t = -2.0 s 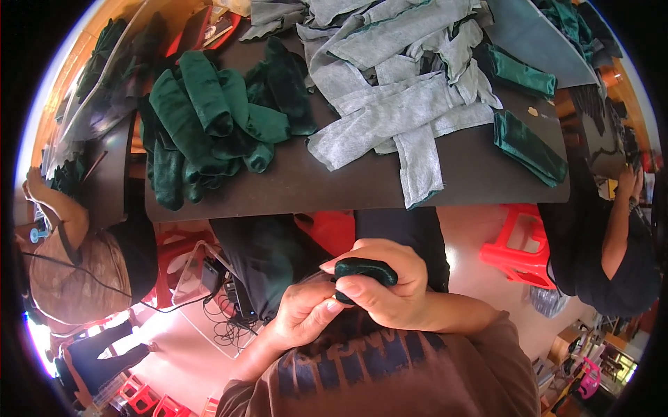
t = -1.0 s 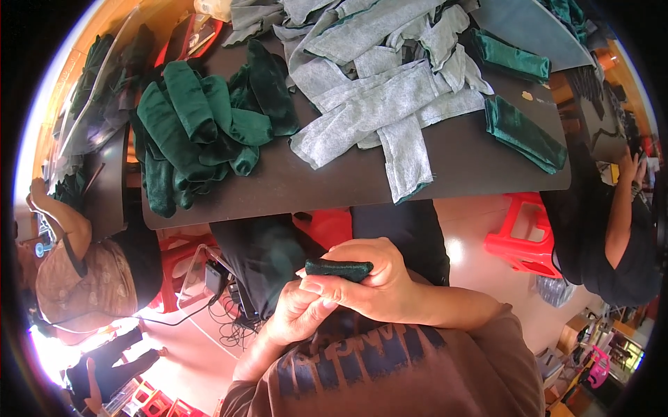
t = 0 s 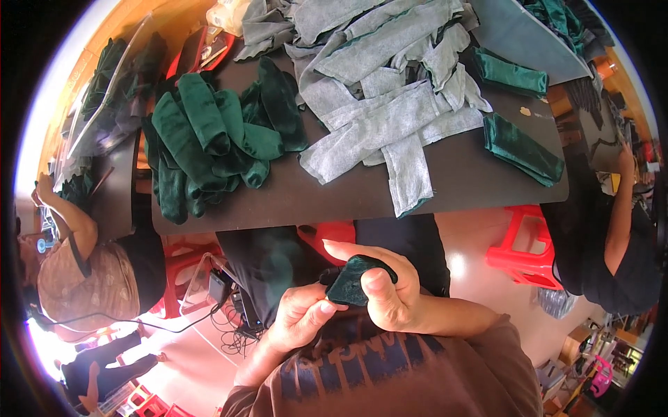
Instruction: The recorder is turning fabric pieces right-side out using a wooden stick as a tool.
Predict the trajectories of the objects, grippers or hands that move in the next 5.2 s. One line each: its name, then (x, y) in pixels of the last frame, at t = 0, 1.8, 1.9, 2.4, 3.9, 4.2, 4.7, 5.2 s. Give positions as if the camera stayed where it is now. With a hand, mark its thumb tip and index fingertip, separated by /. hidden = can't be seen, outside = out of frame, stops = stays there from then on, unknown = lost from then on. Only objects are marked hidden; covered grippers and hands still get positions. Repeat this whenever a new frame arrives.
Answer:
green velvet fabric piece: (355, 279) (330, 285) (333, 280) (347, 287) (355, 285) (352, 282) (357, 280) (348, 283)
wooden stick: hidden (313, 300) (313, 296) (329, 305) (332, 300) (329, 298) (332, 297) hidden
left hand: (331, 305)/(344, 306) (322, 305)/(310, 304) (324, 300)/(313, 302) (337, 314)/(341, 304) stops
right hand: (373, 280)/(332, 246) (346, 264)/(321, 244) (362, 300)/(324, 258) (331, 312)/(321, 297) (361, 291)/(329, 267) (350, 297)/(322, 271) (372, 272)/(350, 248) (354, 288)/(338, 272)

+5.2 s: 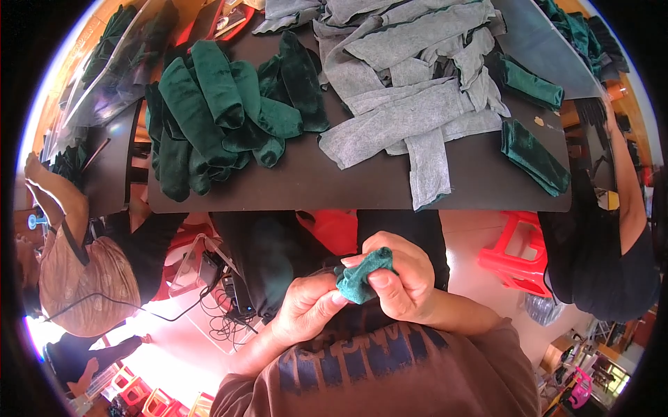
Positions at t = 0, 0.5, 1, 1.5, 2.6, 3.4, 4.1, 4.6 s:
left hand: (346, 298)/(352, 300) (349, 299)/(352, 298) (343, 300)/(352, 306) (346, 305)/(355, 306) (334, 304)/(350, 324) (330, 299)/(346, 312) (342, 304)/(351, 311) (340, 302)/(350, 306)
right hand: (373, 281)/(353, 263) (363, 281)/(365, 278) (392, 266)/(379, 235) (388, 280)/(364, 265) (376, 291)/(362, 278) (355, 288)/(357, 282) (351, 290)/(349, 280) (342, 294)/(340, 286)

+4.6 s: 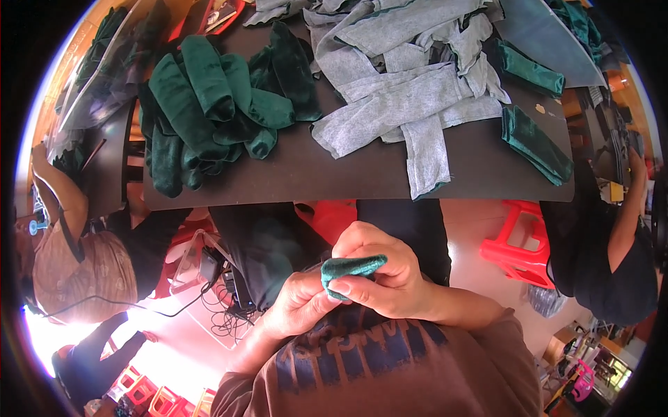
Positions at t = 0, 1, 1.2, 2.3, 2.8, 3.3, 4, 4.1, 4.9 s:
green velvet fabric piece: (348, 270) (360, 265) (358, 268) (372, 274) (371, 273) (348, 265) (328, 255) (325, 257) (334, 242)
left hand: (337, 296)/(347, 299) (334, 296)/(342, 302) (340, 299)/(348, 304) (350, 301)/(352, 306) (344, 291)/(335, 302) (316, 286)/(325, 300) (300, 275)/(322, 299) (297, 277)/(318, 300) (300, 257)/(317, 283)
right hand: (338, 288)/(335, 280) (354, 278)/(345, 263) (342, 286)/(342, 281) (362, 293)/(343, 263) (372, 273)/(342, 242) (362, 253)/(330, 242) (330, 247)/(315, 175) (320, 247)/(303, 197) (346, 207)/(307, 154)

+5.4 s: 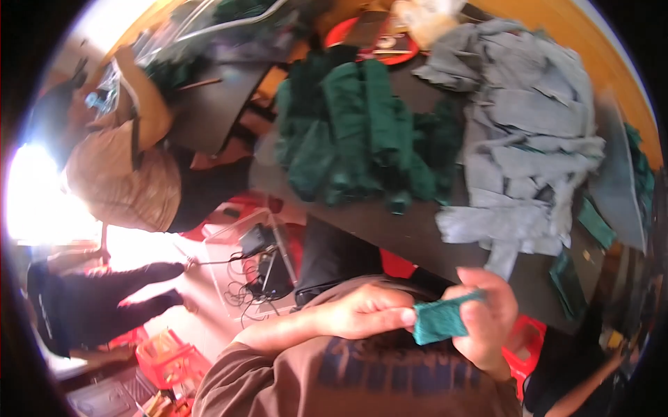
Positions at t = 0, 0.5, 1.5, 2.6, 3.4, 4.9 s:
green velvet fabric piece: (443, 318) (451, 291) (525, 312) (555, 278) (563, 287) hidden
wooden stick: hidden (398, 291) (495, 249) (559, 241) (563, 270) (407, 269)
left hand: (415, 319)/(393, 327) (382, 306)/(370, 309) (479, 290)/(481, 282) (545, 259)/(547, 235) (544, 274)/(559, 259) (405, 293)/(409, 295)
right hand: (469, 307)/(462, 283) (483, 298)/(482, 266) (557, 318)/(569, 308) (571, 295)/(579, 291) (562, 313)/(579, 300) (504, 227)/(518, 199)

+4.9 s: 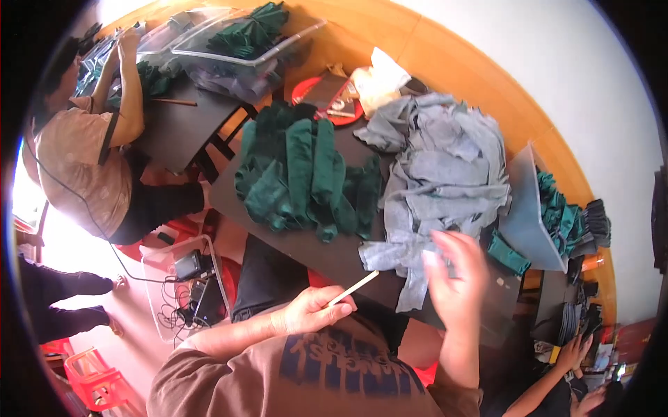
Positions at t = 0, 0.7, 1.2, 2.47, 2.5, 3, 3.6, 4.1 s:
wooden stick: (351, 290) (271, 262) (325, 262) (329, 218) (329, 216) (348, 231) (352, 257) (363, 294)
green velvet fabric piece: (325, 163) (352, 225) (346, 285) (351, 289) (352, 289) (364, 283) (382, 281) (388, 264)
left hand: (349, 308)/(351, 312) (275, 285)/(283, 287) (327, 316)/(330, 293) (347, 268)/(343, 267) (347, 267)/(342, 266) (358, 288)/(356, 264) (337, 281)/(348, 281) (342, 305)/(341, 319)
right hand: (430, 257)/(441, 237) (359, 232)/(351, 229) (340, 299)/(352, 295) (368, 277)/(355, 287) (369, 276)/(357, 286) (375, 288)/(375, 283) (398, 283)/(395, 281) (391, 282)/(401, 272)

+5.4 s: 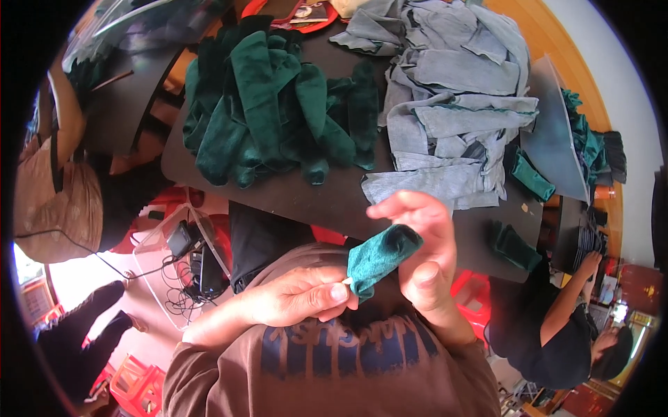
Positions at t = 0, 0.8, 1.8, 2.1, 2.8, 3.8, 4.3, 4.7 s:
wooden stick: (347, 281) hidden hidden hidden hidden hidden (366, 284) hidden
green velvet fabric piece: (380, 257) (380, 264) (408, 261) (411, 273) (410, 267) (408, 264) (410, 267) (404, 271)
left hand: (345, 290)/(353, 308) (350, 299)/(366, 284) (365, 289)/(370, 300) (378, 296)/(378, 302) (377, 290)/(374, 301) (371, 284)/(377, 304) (367, 289)/(365, 301) (361, 295)/(366, 303)
right hand: (421, 284)/(405, 196) (380, 285)/(377, 262) (459, 286)/(421, 213) (453, 280)/(411, 240) (447, 275)/(417, 232) (433, 270)/(400, 244) (466, 265)/(428, 233) (444, 278)/(431, 237)

